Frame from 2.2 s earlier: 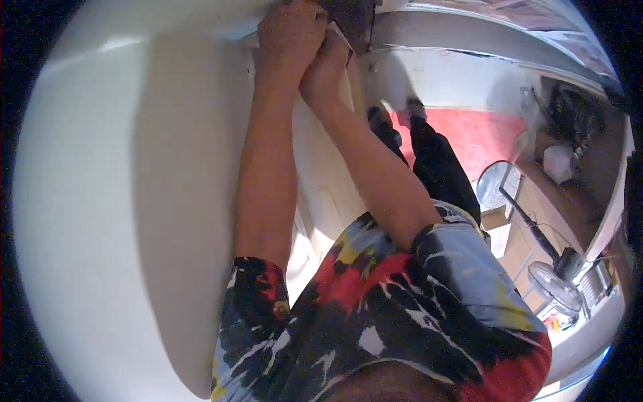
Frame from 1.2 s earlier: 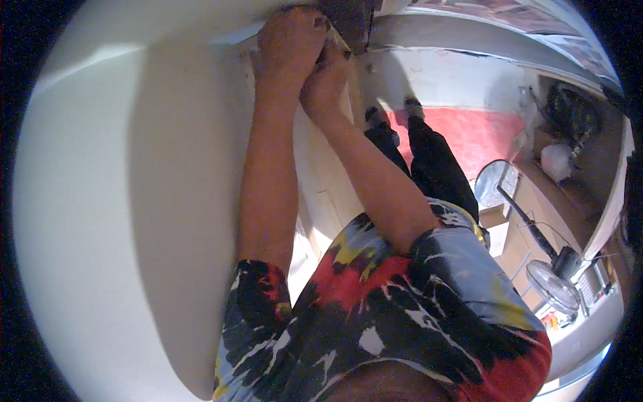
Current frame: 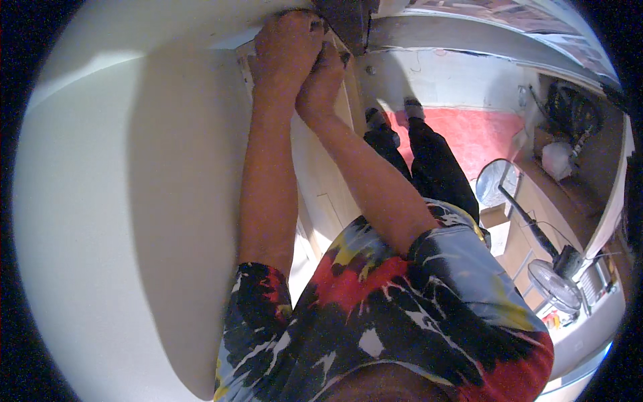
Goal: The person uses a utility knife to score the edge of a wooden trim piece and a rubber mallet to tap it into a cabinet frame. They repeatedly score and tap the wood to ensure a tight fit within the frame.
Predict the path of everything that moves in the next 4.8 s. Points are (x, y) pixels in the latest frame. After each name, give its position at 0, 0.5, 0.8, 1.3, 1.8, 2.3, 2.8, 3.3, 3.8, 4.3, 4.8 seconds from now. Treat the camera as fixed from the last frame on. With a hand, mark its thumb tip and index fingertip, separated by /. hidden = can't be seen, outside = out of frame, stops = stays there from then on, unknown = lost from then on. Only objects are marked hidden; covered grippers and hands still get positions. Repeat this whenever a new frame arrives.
right hand: (303, 47)/(309, 49) (303, 44)/(304, 42) (301, 43)/(299, 39) (294, 52)/(301, 51) (301, 53)/(308, 53) (304, 49)/(315, 44) (304, 49)/(316, 47) (305, 52)/(313, 51) (305, 44)/(312, 48) (308, 45)/(320, 43) (297, 46)/(303, 41)

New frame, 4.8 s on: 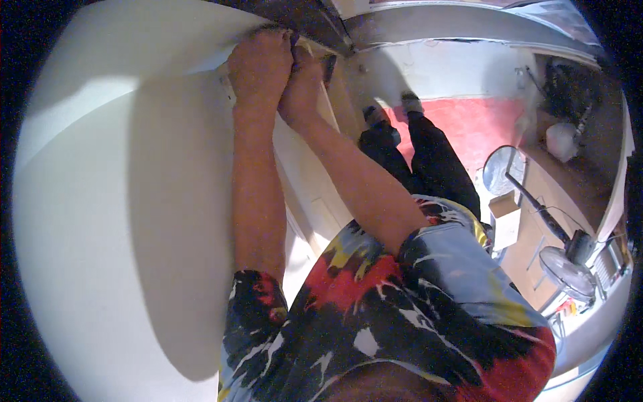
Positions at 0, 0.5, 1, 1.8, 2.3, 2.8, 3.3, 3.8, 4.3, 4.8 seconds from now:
silver utility knife blade: (294, 42) hidden hidden (297, 48) hidden hidden hidden hidden (290, 38) (448, 105)
left hand: (285, 38)/(280, 41) (285, 37)/(279, 41) (287, 36)/(280, 36) (283, 36)/(279, 39) (288, 34)/(283, 39) (289, 36)/(284, 36) (281, 36)/(277, 36) (289, 34)/(281, 34) (265, 41)/(254, 42) (346, 140)/(344, 133)
right hand: (272, 57)/(278, 51) (264, 54)/(270, 53) (256, 50)/(266, 46) (274, 62)/(282, 62) (279, 50)/(282, 50) (274, 46)/(273, 44) (259, 57)/(270, 53) (265, 49)/(275, 45) (278, 59)/(287, 59) (444, 100)/(450, 111)

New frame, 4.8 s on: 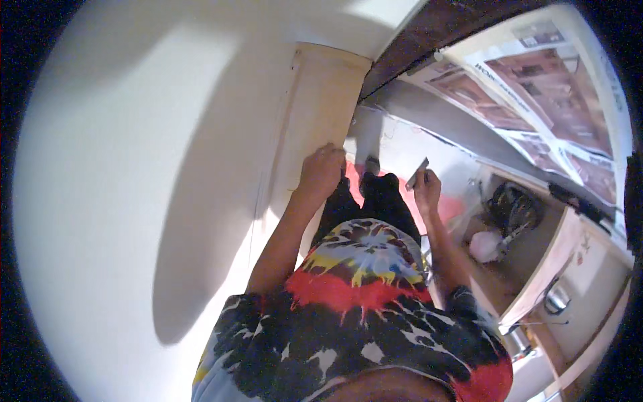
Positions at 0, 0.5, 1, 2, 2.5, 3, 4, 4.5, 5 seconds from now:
silver utility knife blade: (418, 173) (444, 164) (465, 145) (475, 146) (471, 144) (422, 162) (393, 206) (396, 194) (379, 203)
left hand: (338, 159)/(338, 154) (359, 92)/(363, 65) (359, 89)/(356, 75) (388, 75)/(356, 65) (418, 155)/(415, 151) (398, 243)/(398, 243) (389, 207)/(390, 205) (393, 192)/(394, 190) (377, 203)/(378, 201)
right hand: (417, 168)/(417, 178) (444, 160)/(445, 169) (463, 137)/(467, 143) (470, 138)/(473, 138) (466, 139)/(469, 138) (423, 166)/(424, 164) (390, 194)/(390, 192) (328, 117)/(323, 111) (313, 126)/(307, 121)

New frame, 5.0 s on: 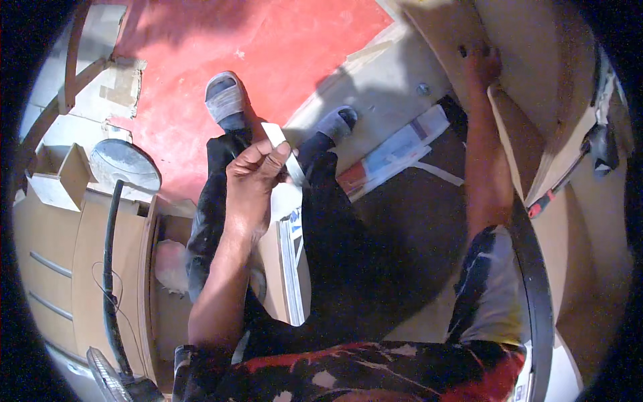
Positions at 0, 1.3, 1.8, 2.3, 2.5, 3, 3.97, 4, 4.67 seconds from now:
silver utility knife blade: (284, 153) (300, 139) (292, 141) (262, 196) (272, 278) outside outside outside hidden
yellow utility knife handle: outside outside outside (381, 225) hidden hidden hidden hidden hidden
small black knife slider parts: (463, 51) (470, 58) (457, 102) (396, 235) hidden hidden outside outside outside
left hand: (286, 147)/(292, 151) (299, 133)/(309, 139) (293, 131)/(304, 141) (268, 189)/(268, 207) (271, 270)/(275, 280) outside outside outside unknown
right hand: (467, 43)/(479, 43) (452, 49)/(465, 49) outside (373, 222)/(392, 203) unknown

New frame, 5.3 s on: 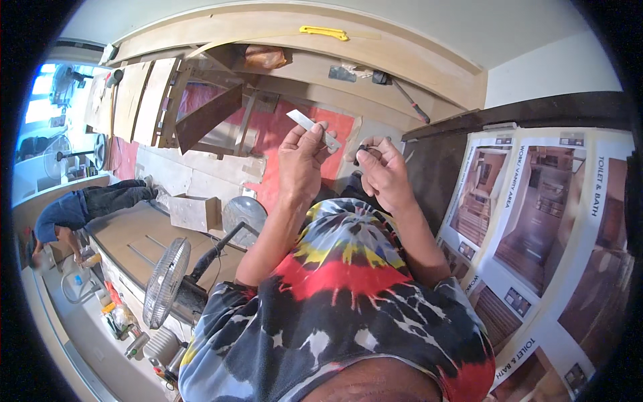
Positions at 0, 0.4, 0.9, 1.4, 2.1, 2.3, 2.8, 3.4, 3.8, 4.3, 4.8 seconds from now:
silver utility knife blade: (313, 130) (309, 130) (305, 134) (302, 135) (301, 132) (298, 130) (287, 120) (266, 105) (258, 95) (293, 61) (346, 40)
small black knife slider parts: (366, 150) (356, 149) (350, 151) (361, 156) (340, 161) (334, 157) (317, 144) (292, 124) (281, 113) (317, 72) (365, 47)
left hand: (316, 126)/(319, 122) (310, 129)/(313, 126) (305, 133)/(309, 130) (303, 135)/(306, 131) (306, 134)/(307, 130) (306, 132)/(308, 129) (292, 120)/(294, 120) (268, 105)/(268, 107) (259, 93)/(261, 95) (297, 58)/(299, 60) (316, 42)/(321, 50)
right hand: (362, 154)/(357, 144) (365, 151)/(356, 142) (359, 158)/(355, 143) (350, 161)/(351, 152) (336, 165)/(334, 153) (332, 163)/(329, 152) (313, 149)/(313, 142) (287, 130)/(292, 126) (279, 117)/(283, 113) (316, 72)/(313, 75) (366, 44)/(362, 50)

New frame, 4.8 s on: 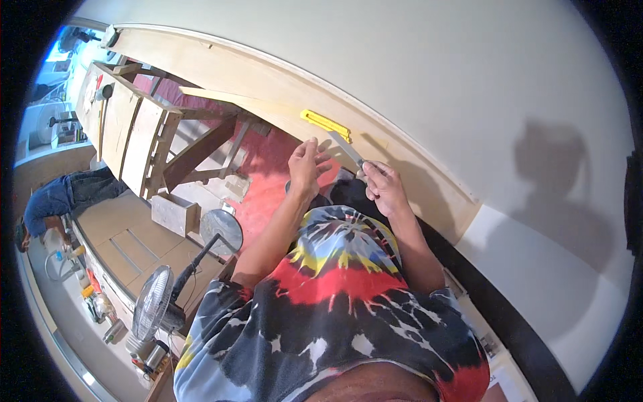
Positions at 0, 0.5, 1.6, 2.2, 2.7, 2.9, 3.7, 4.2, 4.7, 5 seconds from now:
silver utility knife blade: (347, 149) (358, 142) (345, 151) (344, 149) (344, 149) (345, 151) (332, 142) hidden hidden hidden
yellow utility knife handle: (325, 124) (324, 126) (301, 131) (303, 129) (304, 130) (304, 130) (321, 134) (313, 132) (306, 134) (287, 134)
small black knife slider parts: (364, 165) (372, 158) (369, 164) (369, 164) (368, 163) (369, 164) (347, 153) (340, 155) (327, 147) (309, 148)
left hand: (315, 138)/(319, 142) (323, 122)/(308, 131) (290, 120)/(303, 118) (289, 122)/(305, 116) (291, 123)/(305, 116) (292, 123)/(306, 116) (313, 126)/(325, 125) (302, 128)/(321, 129) (302, 132)/(318, 132) (287, 132)/(302, 133)
right hand: (366, 165)/(360, 166) (374, 159)/(368, 159) (367, 165)/(363, 166) (366, 164)/(363, 164) (367, 161)/(364, 164) (368, 163)/(365, 166) (347, 156)/(346, 160) (345, 156)/(344, 162) (331, 150)/(336, 153) (316, 151)/(319, 154)

